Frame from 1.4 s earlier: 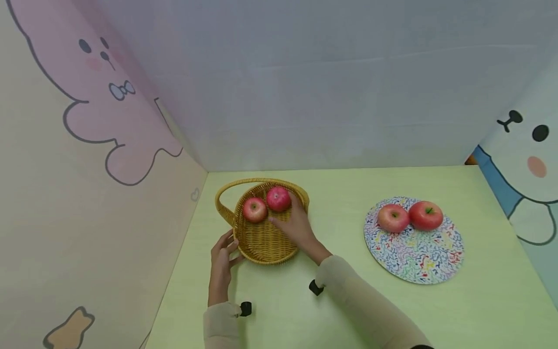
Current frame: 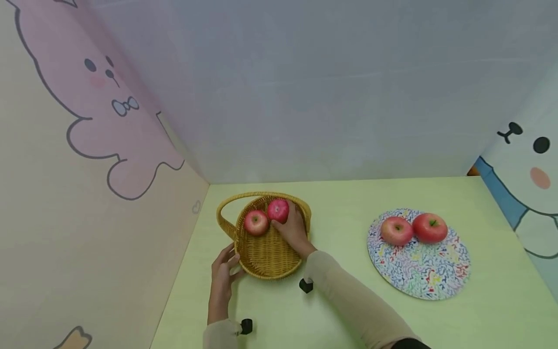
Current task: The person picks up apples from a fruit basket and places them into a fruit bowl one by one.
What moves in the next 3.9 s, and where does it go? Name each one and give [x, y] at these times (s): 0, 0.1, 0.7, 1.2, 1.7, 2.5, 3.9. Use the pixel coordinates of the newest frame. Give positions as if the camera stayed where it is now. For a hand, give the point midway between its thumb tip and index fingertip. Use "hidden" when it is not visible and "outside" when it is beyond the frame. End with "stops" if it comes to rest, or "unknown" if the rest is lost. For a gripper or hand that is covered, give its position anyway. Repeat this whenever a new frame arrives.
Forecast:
dark pink apple: [278, 210] [278, 210] [277, 212] [278, 211] [279, 212] [277, 218] [284, 239]
right hand: [278, 210] [278, 210] [277, 211] [277, 210] [278, 211] [276, 215] [284, 238]

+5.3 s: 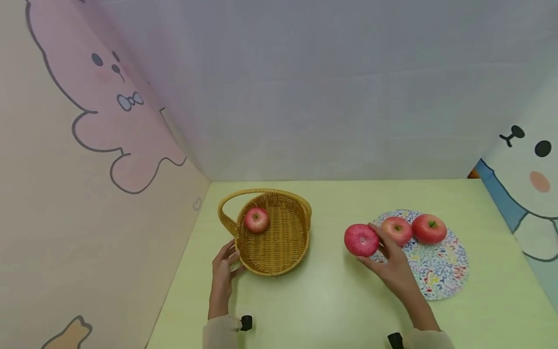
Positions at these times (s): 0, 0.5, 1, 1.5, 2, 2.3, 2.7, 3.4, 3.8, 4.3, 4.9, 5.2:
dark pink apple: [361, 240] [397, 243] [427, 248] [439, 255] stops
right hand: [361, 241] [399, 245] [429, 250] [441, 253] [442, 254] [446, 254] [450, 248] [421, 242] [398, 244] [360, 247] [324, 250] [311, 249]

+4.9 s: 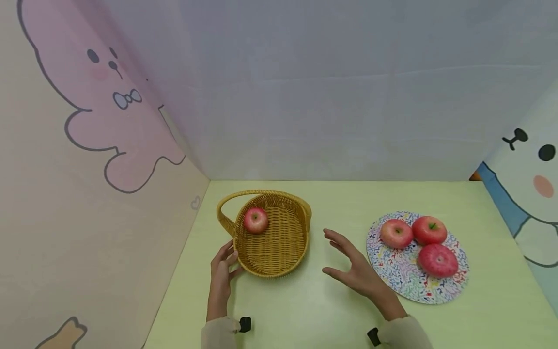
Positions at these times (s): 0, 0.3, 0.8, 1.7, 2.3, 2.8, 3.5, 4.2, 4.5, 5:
right hand: [324, 252] [311, 251] [302, 250] [284, 236] [274, 223] [264, 220] [256, 220] stops

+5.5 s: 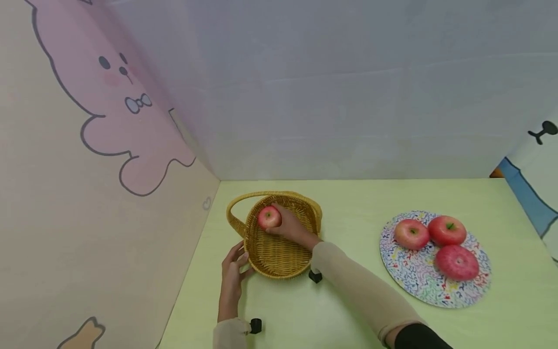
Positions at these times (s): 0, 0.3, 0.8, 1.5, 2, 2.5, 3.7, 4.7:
red and yellow apple: [269, 218] [272, 217] [279, 221] [289, 230] [314, 246] [361, 261] [413, 266] [414, 265]
right hand: [267, 216] [268, 215] [275, 220] [287, 230] [314, 245] [363, 262] [413, 264] [410, 258]

